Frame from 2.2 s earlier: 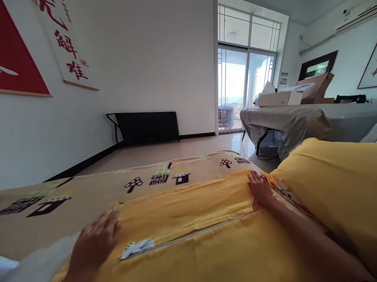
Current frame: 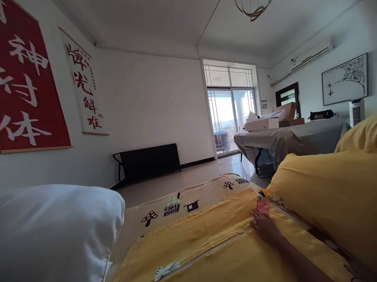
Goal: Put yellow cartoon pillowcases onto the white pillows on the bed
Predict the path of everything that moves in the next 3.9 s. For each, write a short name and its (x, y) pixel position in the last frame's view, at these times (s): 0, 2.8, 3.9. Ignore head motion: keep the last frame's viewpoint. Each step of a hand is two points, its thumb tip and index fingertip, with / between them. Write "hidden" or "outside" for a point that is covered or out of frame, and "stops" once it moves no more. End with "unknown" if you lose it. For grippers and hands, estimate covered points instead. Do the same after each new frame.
white pillow: hidden (227, 205) (237, 201)
right hand: (252, 221)/(249, 213) (253, 202)/(246, 198) (234, 238)/(227, 239)

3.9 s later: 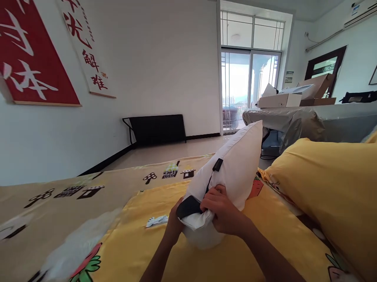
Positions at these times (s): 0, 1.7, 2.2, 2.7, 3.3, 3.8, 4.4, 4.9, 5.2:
white pillow: (224, 180) (209, 157) (259, 198) (258, 201) (256, 204) (245, 211) (250, 203) (248, 208) (256, 198)
right hand: (214, 214)/(204, 214) (120, 219)/(132, 223) (186, 215)/(178, 211) (173, 214)/(174, 200) (185, 246)/(180, 246) (186, 248)/(185, 248) (196, 220)/(197, 222) (160, 237)/(165, 229) (167, 219)/(176, 223)

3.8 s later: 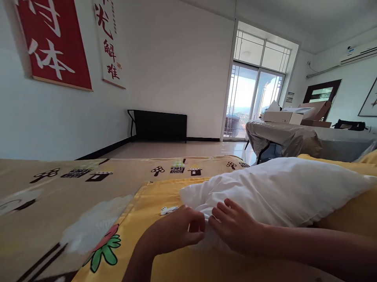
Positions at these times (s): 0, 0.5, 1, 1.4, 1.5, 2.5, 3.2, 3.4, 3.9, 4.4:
white pillow: (271, 197) (272, 193) (276, 193) (272, 193) (272, 197) (275, 193) (273, 192) (271, 191) (256, 181) (245, 181)
left hand: (199, 235)/(198, 242) (201, 221)/(205, 224) (198, 196)/(190, 199) (187, 191)/(181, 196) unknown
right hand: (218, 225)/(215, 226) (221, 205)/(221, 207) (197, 212)/(199, 208) (199, 200)/(204, 205) (201, 223)/(202, 228) (203, 183)/(205, 185) (202, 187)/(210, 189) (206, 192)/(205, 186) (206, 187)/(205, 171) unknown

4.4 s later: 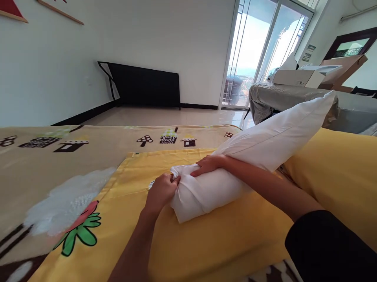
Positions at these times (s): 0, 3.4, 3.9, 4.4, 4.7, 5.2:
yellow cartoon pillowcase: (197, 233) (193, 224) (190, 218) (187, 228) (182, 231) (167, 235)
white pillow: (247, 157) (271, 164) (274, 165) (268, 174) (268, 175) (271, 174)
left hand: (181, 177)/(177, 185) (172, 160)/(167, 163) (158, 188)/(160, 184) (148, 184)/(147, 188) (148, 166)/(149, 167) (157, 161)/(158, 162)

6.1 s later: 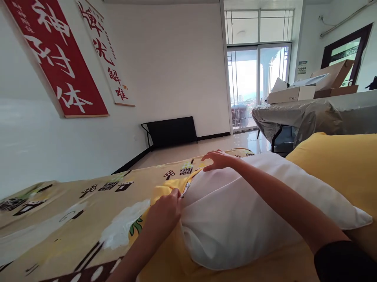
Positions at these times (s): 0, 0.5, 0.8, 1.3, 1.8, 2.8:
yellow cartoon pillowcase: (168, 247) (159, 249) (152, 258) (143, 213) (163, 187) (171, 202)
white pillow: (259, 208) (263, 211) (264, 218) (278, 211) (265, 214) (263, 189)
left hand: (178, 199)/(179, 204) (174, 194)/(178, 189) (170, 193)/(175, 189) (190, 166)/(194, 161) (157, 216)/(166, 210) (186, 205)/(188, 195)
right hand: (204, 170)/(203, 163) (200, 190)/(207, 179) (197, 201)/(203, 190) (188, 223)/(188, 225) (210, 164)/(210, 165) (211, 176)/(214, 169)

